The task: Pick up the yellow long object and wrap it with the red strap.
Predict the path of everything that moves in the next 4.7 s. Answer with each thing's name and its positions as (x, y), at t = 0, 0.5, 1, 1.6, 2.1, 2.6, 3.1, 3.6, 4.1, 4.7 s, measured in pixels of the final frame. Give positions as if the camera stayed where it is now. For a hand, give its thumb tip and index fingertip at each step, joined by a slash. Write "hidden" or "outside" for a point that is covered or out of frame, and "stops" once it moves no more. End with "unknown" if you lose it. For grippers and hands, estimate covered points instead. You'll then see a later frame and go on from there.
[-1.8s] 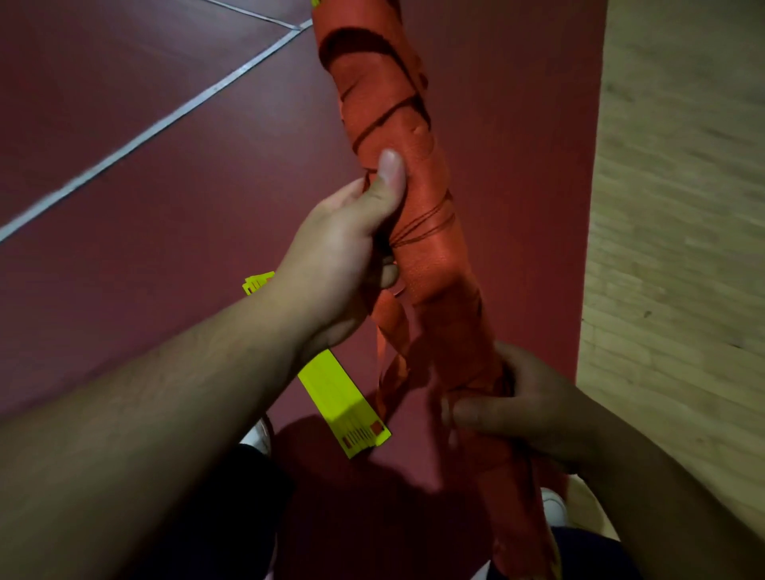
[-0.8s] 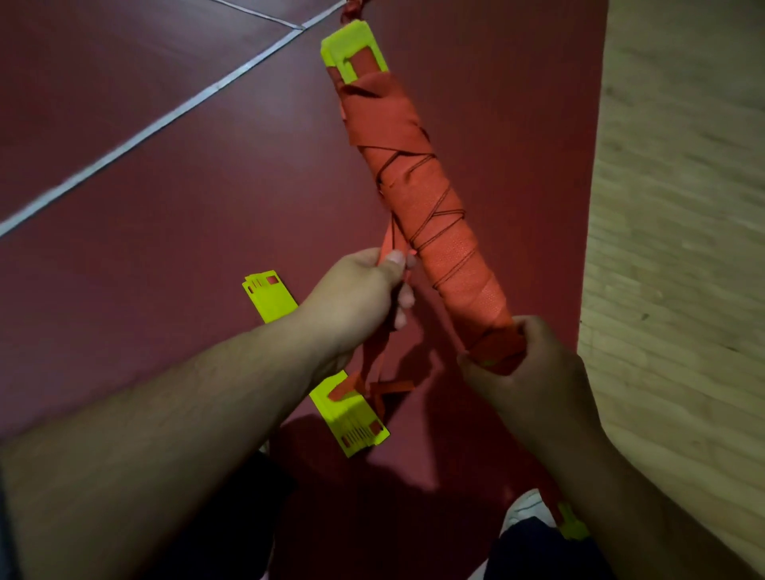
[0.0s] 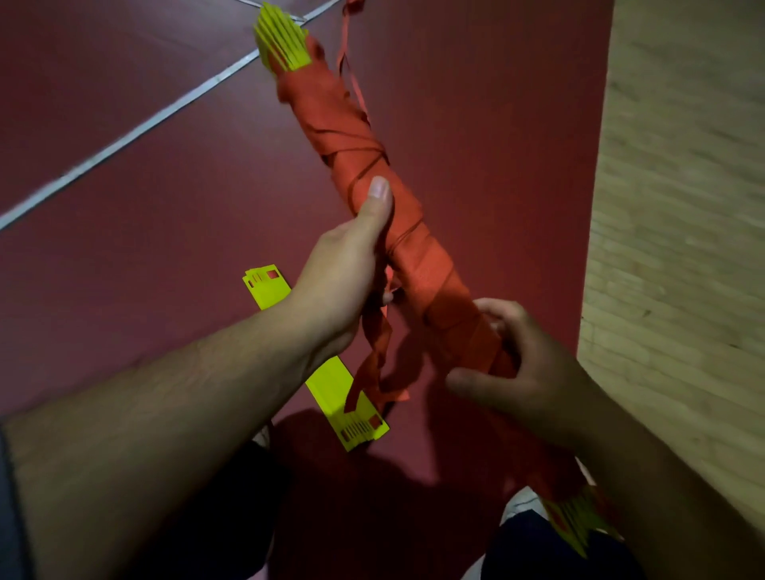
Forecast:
yellow slat bundle wrapped in red strap: (424, 273) (456, 231) (427, 256) (437, 265) (434, 254) (405, 255) (420, 242) (420, 228) (425, 242) (417, 245)
left hand: (385, 178)/(396, 247) (417, 185)/(420, 263) (425, 203)/(398, 255) (386, 153)/(387, 229) (393, 186)/(392, 240) (418, 206)/(409, 252) (410, 183)/(422, 232) (412, 188)/(407, 242) (412, 193)/(412, 231) (401, 215)/(401, 282)
right hand: (441, 385)/(463, 308) (463, 360)/(486, 329) (434, 372)/(468, 340) (468, 446)/(412, 405) (451, 391)/(458, 377) (432, 395)/(457, 356) (463, 389)/(461, 355) (458, 362)/(484, 334) (487, 399)/(451, 373) (454, 374)/(472, 345)

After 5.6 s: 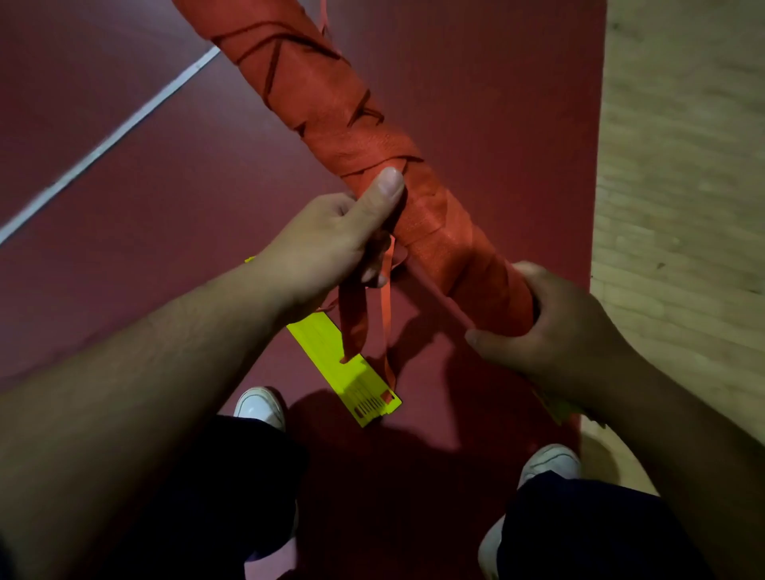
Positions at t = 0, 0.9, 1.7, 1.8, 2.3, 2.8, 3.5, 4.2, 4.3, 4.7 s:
yellow slat bundle wrapped in red strap: (388, 185) (405, 197) (388, 208) (400, 207) (381, 189) (406, 195) (378, 197) (370, 194) (368, 192) (378, 171)
left hand: (409, 159)/(390, 252) (410, 160)/(399, 230) (392, 170)/(401, 218) (407, 164)/(409, 212) (424, 184)/(405, 247) (410, 170)/(397, 218) (391, 151)/(416, 192) (407, 172)/(375, 245) (393, 168)/(371, 230) (394, 154)/(394, 200)
right hand: (462, 336)/(480, 292) (455, 359)/(466, 312) (459, 375)/(453, 335) (452, 384)/(455, 338) (461, 321)/(492, 271) (448, 371)/(453, 336) (457, 392)/(446, 370) (441, 337)/(474, 304) (432, 343)/(464, 300) (448, 349)/(476, 326)

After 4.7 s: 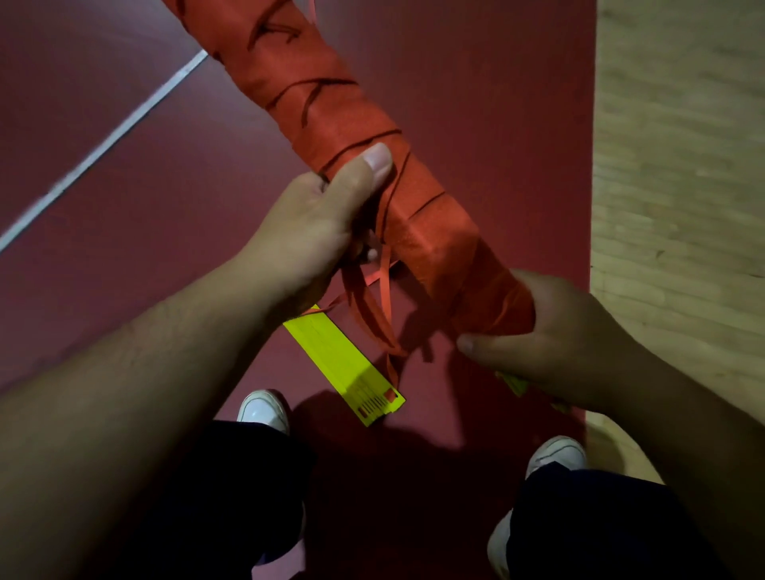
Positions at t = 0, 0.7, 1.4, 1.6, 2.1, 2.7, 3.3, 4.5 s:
yellow slat bundle wrapped in red strap: (371, 167) (376, 184) (363, 202) (379, 196) (376, 189) (378, 184) (368, 186) (344, 192)
left hand: (386, 150)/(388, 197) (390, 150)/(401, 202) (392, 173)/(390, 216) (408, 160)/(423, 208) (413, 154)/(386, 230) (408, 167)/(409, 240) (408, 164)/(402, 228) (397, 215)/(393, 235)
right hand: (449, 347)/(476, 322) (462, 360)/(454, 336) (416, 359)/(440, 326) (435, 374)/(440, 340) (450, 327)/(472, 289) (457, 330)/(483, 294) (450, 355)/(458, 336) (440, 345)/(464, 306)

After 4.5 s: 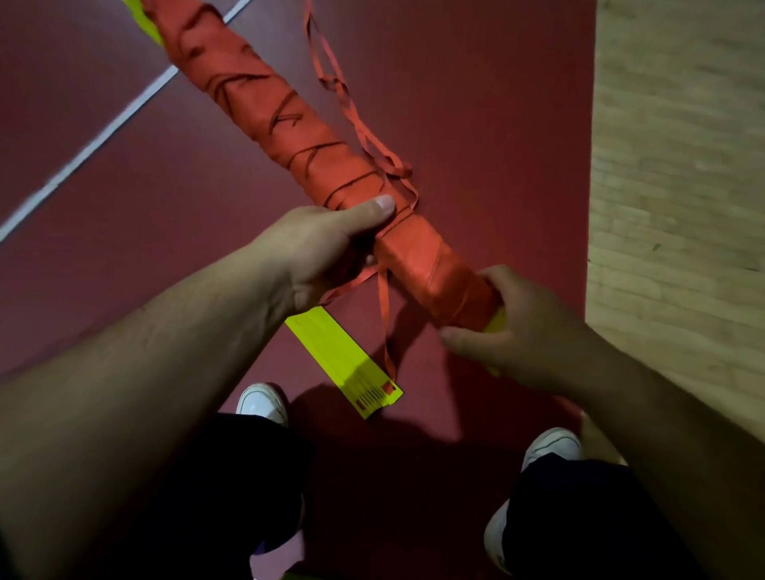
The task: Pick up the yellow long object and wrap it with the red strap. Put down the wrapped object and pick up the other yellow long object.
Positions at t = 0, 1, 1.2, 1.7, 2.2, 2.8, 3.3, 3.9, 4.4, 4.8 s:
yellow slat bundle wrapped in red strap: (341, 182) (410, 217) (412, 226) (433, 233) (507, 272) (505, 347) (498, 362) (498, 355) stops
stack of yellow slats: (323, 335) (323, 335) (323, 335) (323, 335) (323, 335) (323, 335) (323, 335) (323, 335) (323, 335) (310, 321)
left hand: (394, 205)/(389, 226) (451, 250)/(421, 291) (443, 279)/(423, 304) (417, 202)/(429, 272) (412, 273)/(400, 303) (406, 332)/(399, 341) (397, 358)/(391, 363) (371, 356)/(363, 358) (309, 358)/(294, 361) (299, 365)/(289, 367)
right hand: (436, 334)/(460, 296) (436, 328)/(456, 268) (435, 342)/(454, 260) (445, 329)/(458, 272) (481, 311)/(497, 299) (479, 352)/(496, 365) (471, 391)/(483, 401) (437, 377)/(449, 379) (354, 393)/(384, 371) (339, 399)/(365, 346)

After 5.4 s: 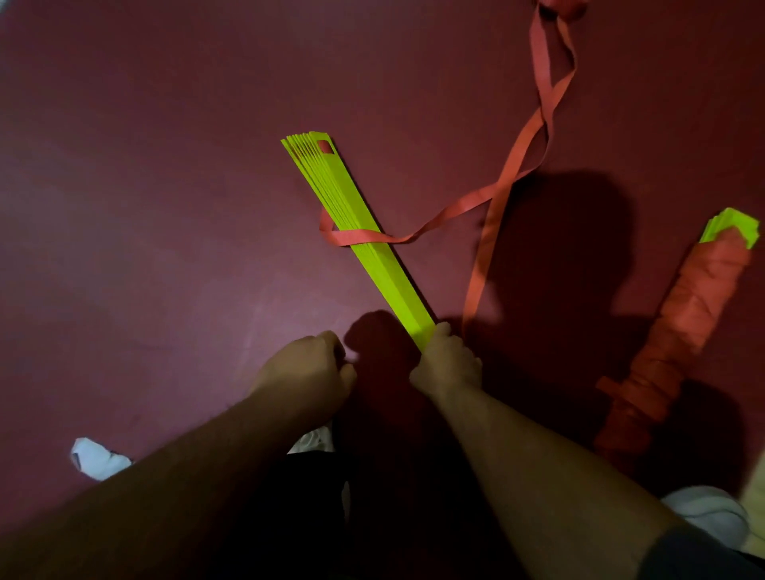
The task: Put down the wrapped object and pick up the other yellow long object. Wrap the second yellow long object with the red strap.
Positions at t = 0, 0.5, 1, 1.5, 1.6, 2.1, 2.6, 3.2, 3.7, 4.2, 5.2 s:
stack of yellow slats: (380, 263) (420, 288) hidden hidden hidden hidden hidden hidden hidden hidden hidden
long loose red strap: (545, 110) (545, 110) (545, 110) (545, 110) (545, 110) (545, 110) (545, 110) (545, 110) outside hidden hidden
left hand: (351, 355)/(348, 348) (343, 308)/(333, 299) unknown
right hand: (425, 366)/(440, 337) (447, 367)/(455, 363) unknown

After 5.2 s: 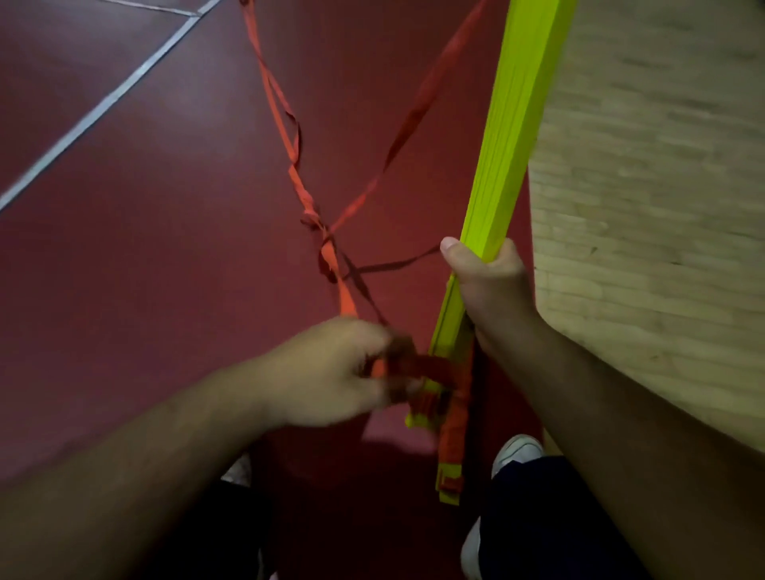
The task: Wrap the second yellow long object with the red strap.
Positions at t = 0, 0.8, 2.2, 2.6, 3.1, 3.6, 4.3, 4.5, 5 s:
stack of yellow slats: (490, 215) (478, 249) (443, 271) (415, 289) (387, 279) (384, 279) (436, 259) (426, 249) (423, 245)
long loose red strap: (320, 227) (328, 230) (322, 222) (295, 203) (267, 186) (260, 237) (295, 230) (303, 229) (295, 241)
left hand: (420, 380)/(401, 385) (364, 422)/(404, 364) (347, 384)/(340, 374) (341, 268)/(305, 269) (368, 254)/(316, 253) (276, 220)/(249, 186) (303, 204)/(325, 226) (340, 216)/(355, 265) (354, 238)/(383, 290)
right hand: (445, 236)/(462, 244) (447, 232)/(457, 241) (401, 276)/(413, 275) (393, 293)/(379, 287) (359, 354)/(352, 316) (382, 362)/(374, 340) (416, 317)/(390, 276) (409, 322)/(390, 275) (396, 309)/(387, 259)

